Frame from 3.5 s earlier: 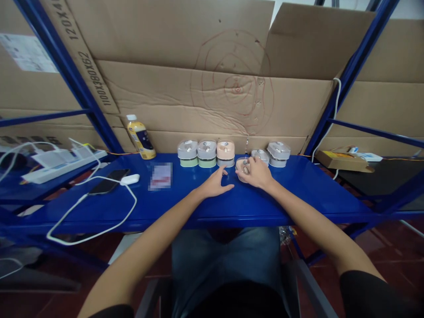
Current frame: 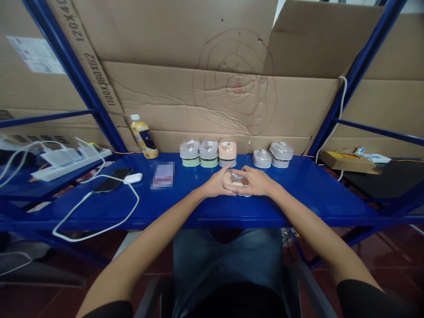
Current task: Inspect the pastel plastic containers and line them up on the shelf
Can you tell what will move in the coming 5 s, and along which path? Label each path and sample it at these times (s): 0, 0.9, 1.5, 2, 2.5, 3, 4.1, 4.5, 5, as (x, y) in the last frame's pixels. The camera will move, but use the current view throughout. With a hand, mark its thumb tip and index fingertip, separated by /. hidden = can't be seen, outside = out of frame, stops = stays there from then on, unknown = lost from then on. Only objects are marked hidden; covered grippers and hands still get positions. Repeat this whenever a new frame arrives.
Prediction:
peach soap box with clear lid: (237, 182) (237, 182) (244, 159) stops
peach soap box with clear lid: (227, 149) (227, 149) (227, 149) (225, 148) (230, 150) (233, 180) (233, 173) (235, 178) (235, 180)
left hand: (236, 196)/(233, 166) (235, 193)/(233, 167) (229, 179)/(229, 170) (268, 279)/(318, 285) unknown
right hand: (234, 192)/(230, 171) (241, 197)/(235, 172) (248, 163)/(247, 157) (220, 153)/(232, 145) (234, 156)/(239, 144) (238, 196)/(230, 170) (247, 168)/(248, 154) (235, 190)/(230, 168) (239, 195)/(232, 169)

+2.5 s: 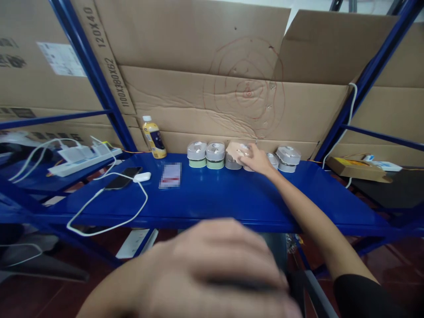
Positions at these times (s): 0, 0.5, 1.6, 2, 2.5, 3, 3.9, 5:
peach soap box with clear lid: (237, 152) (240, 182) (240, 174) (242, 180) (242, 181) (264, 150) (271, 153) (271, 153)
grey soap box with clear lid: (233, 163) (233, 163) (233, 163) (233, 163) (233, 163) (233, 163) (235, 158) (241, 177)
right hand: (240, 158)/(246, 146) (244, 198)/(236, 171) (254, 171)/(254, 156) (241, 192)/(236, 169) (245, 197)/(238, 170) (261, 161)/(269, 145) (233, 164)/(236, 151) (238, 188)/(237, 169)

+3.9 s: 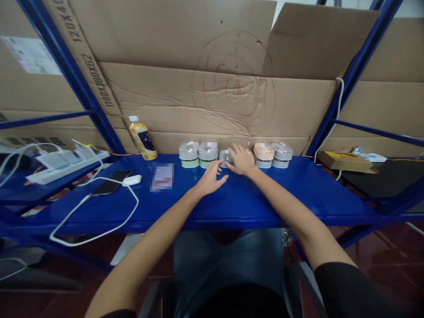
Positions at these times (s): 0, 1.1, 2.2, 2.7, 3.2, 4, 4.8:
grey soap box with clear lid: (226, 158) (232, 176) (234, 175) (233, 171) (237, 180) (230, 181) (228, 164)
left hand: (227, 176)/(226, 162) (220, 164)/(219, 170) (229, 181)/(231, 178) (226, 178)/(227, 175) (234, 194)/(233, 168) (224, 193)/(229, 174) (222, 156)/(209, 144)
right hand: (228, 164)/(230, 150) (233, 188)/(232, 168) (251, 162)/(249, 161) (252, 165)/(252, 151) (239, 191)/(232, 169) (228, 189)/(229, 169) (228, 173)/(230, 162)

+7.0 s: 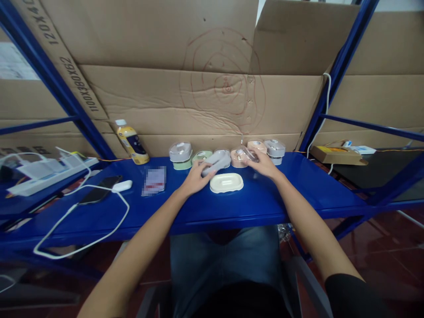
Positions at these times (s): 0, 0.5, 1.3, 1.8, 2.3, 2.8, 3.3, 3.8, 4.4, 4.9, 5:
grey soap box with clear lid: (215, 163) (228, 178) (227, 180) (234, 146) (238, 148) stops
green soap box with clear lid: (200, 158) (200, 158) (200, 158) (202, 160) (198, 168) (217, 182) (224, 181) (213, 158) (229, 179) (227, 180) (224, 183)
left hand: (215, 172)/(213, 168) (228, 194)/(223, 165) (226, 193)/(224, 166) (211, 170)/(207, 155) (212, 171)/(202, 162) (218, 196)/(227, 174) (224, 194)/(225, 168) (210, 167)/(213, 163) (228, 194)/(225, 168) (230, 196)/(228, 169) (225, 197)/(224, 172)
right hand: (243, 162)/(245, 151) (229, 191)/(222, 168) (230, 193)/(222, 169) (231, 156)/(240, 141) (230, 153)/(242, 144) (222, 193)/(217, 166) (233, 177)/(232, 162) (247, 156)/(247, 149) (232, 187)/(228, 165) (227, 194)/(221, 170) (226, 194)/(222, 168)

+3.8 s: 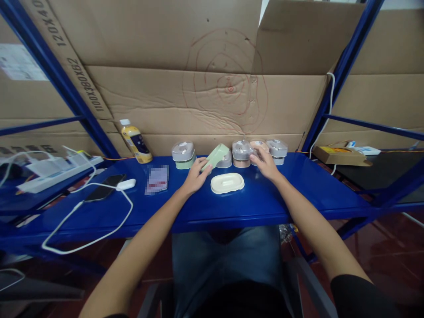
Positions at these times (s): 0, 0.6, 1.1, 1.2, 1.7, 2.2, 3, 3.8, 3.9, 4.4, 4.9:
green soap box with clear lid: (215, 157) (231, 178) (229, 180) (225, 182) (205, 171) (204, 159) stops
grey soap box with clear lid: (183, 151) (183, 151) (183, 151) (183, 151) (183, 151) (186, 150) (231, 181) (217, 169) (212, 169) (225, 177) (230, 180)
left hand: (212, 166)/(215, 163) (230, 193)/(227, 167) (232, 196)/(229, 169) (227, 197)/(225, 171) (202, 180)/(204, 170) (196, 153)/(180, 140) (230, 196)/(231, 169) (214, 177)/(216, 174) (210, 176)/(210, 173) (222, 187)/(224, 178) (229, 197)/(225, 165)
right hand: (249, 156)/(249, 149) (233, 186)/(229, 165) (229, 194)/(223, 170) (228, 194)/(223, 167) (227, 177)/(227, 164) (228, 175)/(228, 168) (230, 196)/(225, 165) (244, 164)/(246, 159) (244, 165)/(245, 162) (242, 168)/(243, 158) (231, 193)/(222, 171)

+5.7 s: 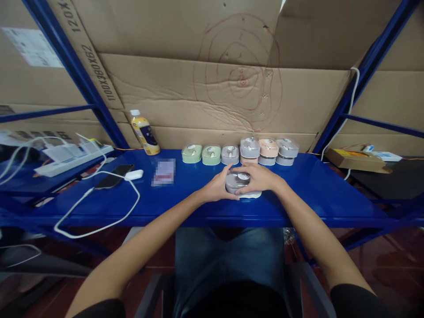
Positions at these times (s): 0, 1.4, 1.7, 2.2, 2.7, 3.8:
grey soap box with clear lid: (238, 181) (232, 145) stops
green soap box with clear lid: (192, 154) (192, 154) (196, 152) (198, 140) (238, 180) (213, 168)
left hand: (240, 200)/(235, 162) (229, 144)/(219, 138) (199, 151)/(188, 145) (203, 151)/(189, 136) (235, 197)/(236, 168) (211, 174)/(210, 170)
right hand: (236, 195)/(229, 171) (266, 146)/(258, 152) (265, 147)/(257, 153) (258, 151)/(255, 155) (235, 197)/(230, 165) (257, 176)/(259, 167)

